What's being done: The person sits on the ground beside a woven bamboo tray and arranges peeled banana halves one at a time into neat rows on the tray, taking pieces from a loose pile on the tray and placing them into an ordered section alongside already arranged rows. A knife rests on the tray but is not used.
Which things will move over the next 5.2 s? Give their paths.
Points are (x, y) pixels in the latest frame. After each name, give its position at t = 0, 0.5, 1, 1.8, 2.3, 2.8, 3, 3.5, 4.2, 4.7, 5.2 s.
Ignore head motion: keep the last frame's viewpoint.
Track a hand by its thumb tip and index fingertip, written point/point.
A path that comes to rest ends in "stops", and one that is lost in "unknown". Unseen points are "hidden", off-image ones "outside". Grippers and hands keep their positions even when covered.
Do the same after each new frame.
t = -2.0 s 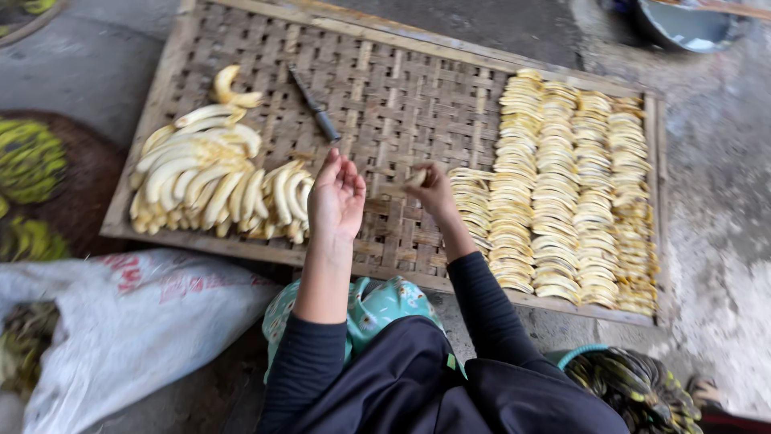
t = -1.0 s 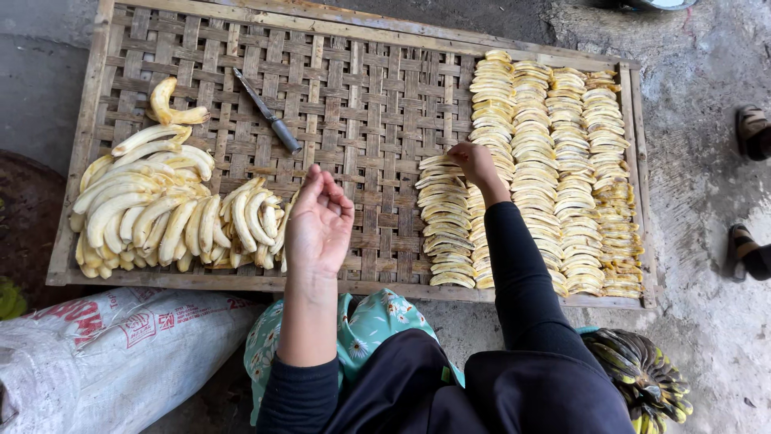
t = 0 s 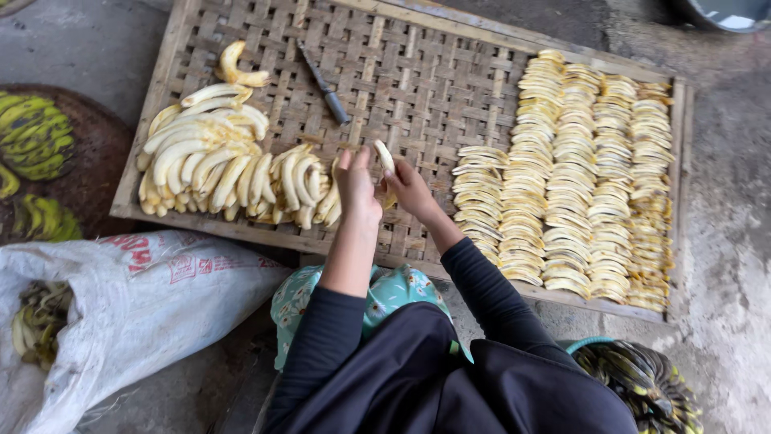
peeled banana slice: (384, 157) (461, 141) (479, 140) (479, 140) (479, 140) (479, 140) (479, 140) hidden hidden hidden hidden
peeled banana slice: (388, 193) (395, 167) (441, 158) (481, 132) (481, 132) (481, 132) (481, 132) hidden hidden hidden hidden
peeled banana slice: hidden (335, 190) (335, 190) (335, 190) (354, 154) (479, 117) (481, 123) (489, 124) stops
peeled banana slice: hidden hidden hidden hidden hidden hidden hidden hidden hidden (350, 177) (372, 152)
left hand: (357, 145)/(354, 147) (412, 162)/(409, 163) (436, 157)/(432, 147) (230, 40)/(221, 29) (308, 102)/(297, 81) (255, 134)/(254, 117) (248, 138)/(247, 121) (226, 148)/(224, 130) (197, 170)/(194, 148) (200, 167)/(197, 147) (371, 141)/(381, 148)
right hand: (383, 178)/(384, 173) (455, 139)/(453, 135) (465, 136)/(465, 126) (410, 162)/(413, 152) (353, 162)/(349, 159) (480, 103)/(483, 102) (487, 115)/(495, 107) (394, 157)/(390, 143) (316, 182)/(325, 156) (328, 162)/(327, 162) (379, 159)/(370, 151)

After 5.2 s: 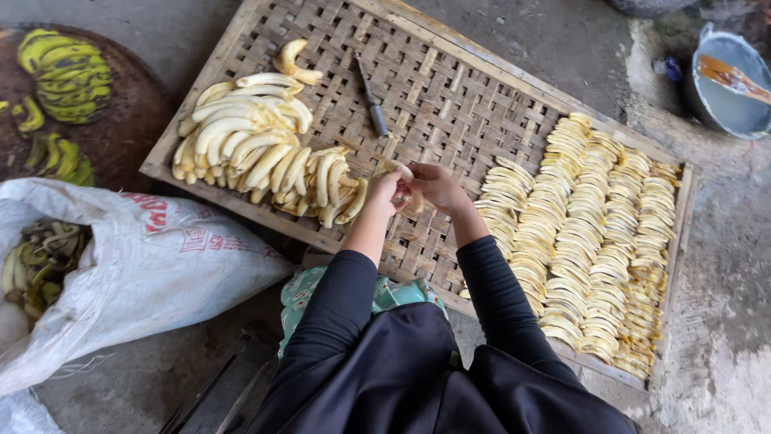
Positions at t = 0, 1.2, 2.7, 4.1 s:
peeled banana slice: (400, 170) (518, 163) (514, 170) hidden
peeled banana slice: (413, 198) (445, 152) (516, 156) (524, 157)
left hand: (402, 159)/(409, 169) (451, 151)/(457, 154) (170, 178)/(129, 117) (470, 146)/(459, 143)
right hand: (406, 178)/(398, 169) (514, 152)/(515, 147) (523, 169)/(527, 155) (456, 171)/(461, 166)

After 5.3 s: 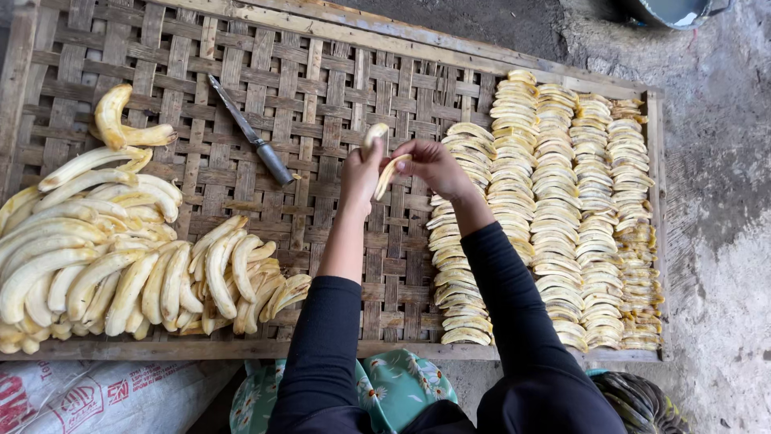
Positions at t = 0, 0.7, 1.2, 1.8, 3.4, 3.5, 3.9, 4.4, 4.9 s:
peeled banana slice: (388, 175) (468, 119) (468, 120) (468, 120) hidden hidden hidden hidden hidden
peeled banana slice: (373, 137) (369, 134) (378, 139) (460, 110) stops
peeled banana slice: hidden hidden hidden (360, 145) (466, 101) stops
peeled banana slice: hidden hidden hidden hidden (292, 295) (292, 295) (291, 315) (330, 272) (404, 158)
short peeled banana slice: hidden hidden hidden hidden hidden hidden hidden (312, 267) (360, 195)
left hand: (379, 143)/(384, 156) (385, 136)/(381, 128) (391, 145)/(382, 140) (376, 148)/(369, 137) unknown
right hand: (397, 159)/(392, 155) (484, 115)/(476, 110) (408, 154)/(409, 132) (474, 95)/(470, 92) (316, 295)/(311, 258) (305, 306)/(302, 271) (308, 322)/(300, 297) (331, 284)/(325, 271) (423, 156)/(417, 152)

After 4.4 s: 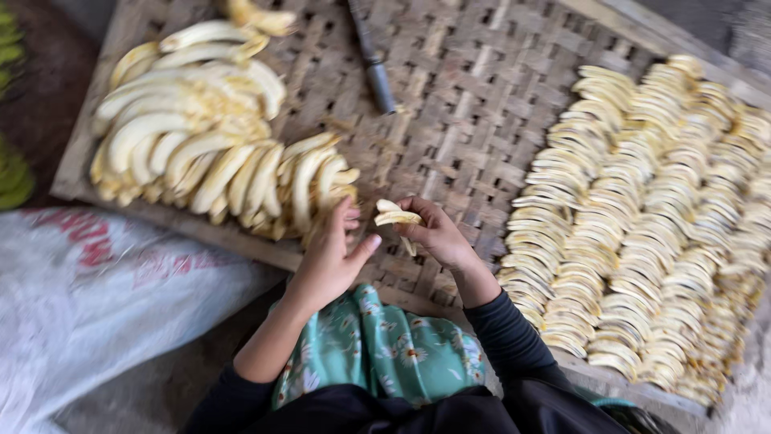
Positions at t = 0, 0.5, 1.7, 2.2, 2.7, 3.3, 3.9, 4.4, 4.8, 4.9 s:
peeled banana slice: (398, 218) (509, 123) (604, 79) stops
short peeled banana slice: (392, 207) (459, 148) (467, 144) stops
peeled banana slice: hidden hidden hidden (313, 152) (411, 141) (430, 136) (473, 117) (494, 95) (506, 103) (508, 104)
curved peeled banana slice: hidden hidden hidden hidden hidden (425, 168) (407, 175) (403, 177) stops
peeled banana slice: hidden hidden hidden hidden hidden (410, 126) (386, 138) (383, 142) (376, 144) (377, 145)
left hand: (373, 239)/(355, 205) (462, 156)/(464, 147) (311, 161)/(292, 132) (304, 171)/(294, 153) (400, 150)/(398, 133) (433, 141)/(423, 124) (409, 150)/(401, 137) (404, 154)/(397, 140) (398, 156)/(391, 142) (398, 157)/(391, 143)
right hand: (395, 230)/(391, 215) (530, 127)/(525, 120) (396, 155)/(388, 138) (349, 173)/(343, 155) (420, 151)/(423, 130) (444, 145)/(452, 125) (501, 105)/(493, 109) (518, 100)/(503, 78) (527, 96)/(517, 87) (524, 97)/(518, 80)

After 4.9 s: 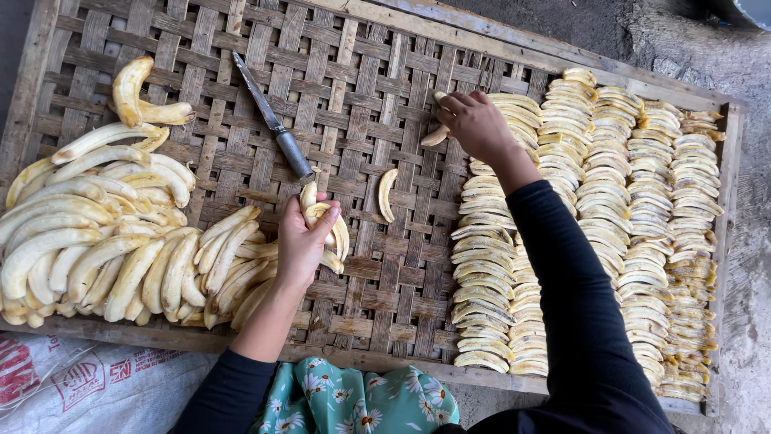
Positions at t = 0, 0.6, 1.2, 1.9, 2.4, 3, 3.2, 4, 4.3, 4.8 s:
peeled banana slice: (435, 135) (429, 119) (504, 67) (512, 84) stops
curved peeled banana slice: (340, 231) (338, 234) (339, 230) (349, 226) (384, 161) (421, 109) (418, 117) (514, 70) (514, 74) (521, 74)
peeled banana slice: (311, 201) (309, 206) (312, 209) (318, 216) (342, 228) (336, 228) (339, 226) (333, 231) (332, 230) (346, 217)
left hand: (334, 209)/(325, 196) (331, 212)/(323, 200) (333, 210)/(325, 200) (332, 211)/(328, 204) (350, 212)/(345, 204) (343, 214)/(339, 204) (346, 215)/(342, 205) (339, 219)/(334, 207) (332, 216)/(335, 207) (337, 213)/(338, 206)
right hand: (448, 126)/(438, 112) (445, 132)/(441, 110) (508, 67)/(505, 51) (519, 81)/(518, 71) (405, 154)/(393, 149) (424, 108)/(431, 100) (421, 123)/(428, 108) (535, 65)/(528, 53) (536, 76)/(530, 66) (383, 220)/(375, 196)

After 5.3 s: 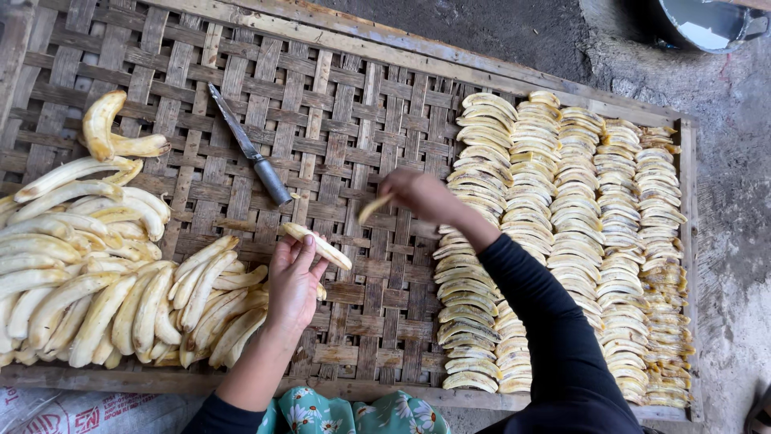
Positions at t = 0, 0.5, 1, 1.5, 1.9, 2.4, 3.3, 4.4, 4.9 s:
short peeled banana slice: (375, 206) (488, 88) (493, 92) (493, 92) (493, 92) (493, 92) hidden hidden hidden
peeled banana slice: (318, 244) (315, 245) (314, 247) (322, 237) (399, 233) (409, 265) (390, 309) (415, 318) (415, 318)
peeled banana slice: (314, 248) (311, 250) (311, 252) (317, 243) (392, 242) (362, 287) (384, 290) (413, 304) (407, 311)
left hand: (307, 239)/(309, 234) (303, 240)/(306, 235) (306, 242)/(307, 236) (313, 233)/(312, 225) (403, 239)/(395, 219) (367, 266)/(362, 249) (371, 286)/(378, 271) (408, 293)/(411, 293) (393, 286)/(397, 285)
right hand: (397, 193)/(389, 186) (502, 83)/(502, 77) (455, 96)/(488, 81) (446, 141)/(463, 121) (442, 299)/(449, 254) (403, 305)/(406, 276) (401, 311)/(393, 301) (450, 318)/(449, 310) (403, 282)/(405, 271)

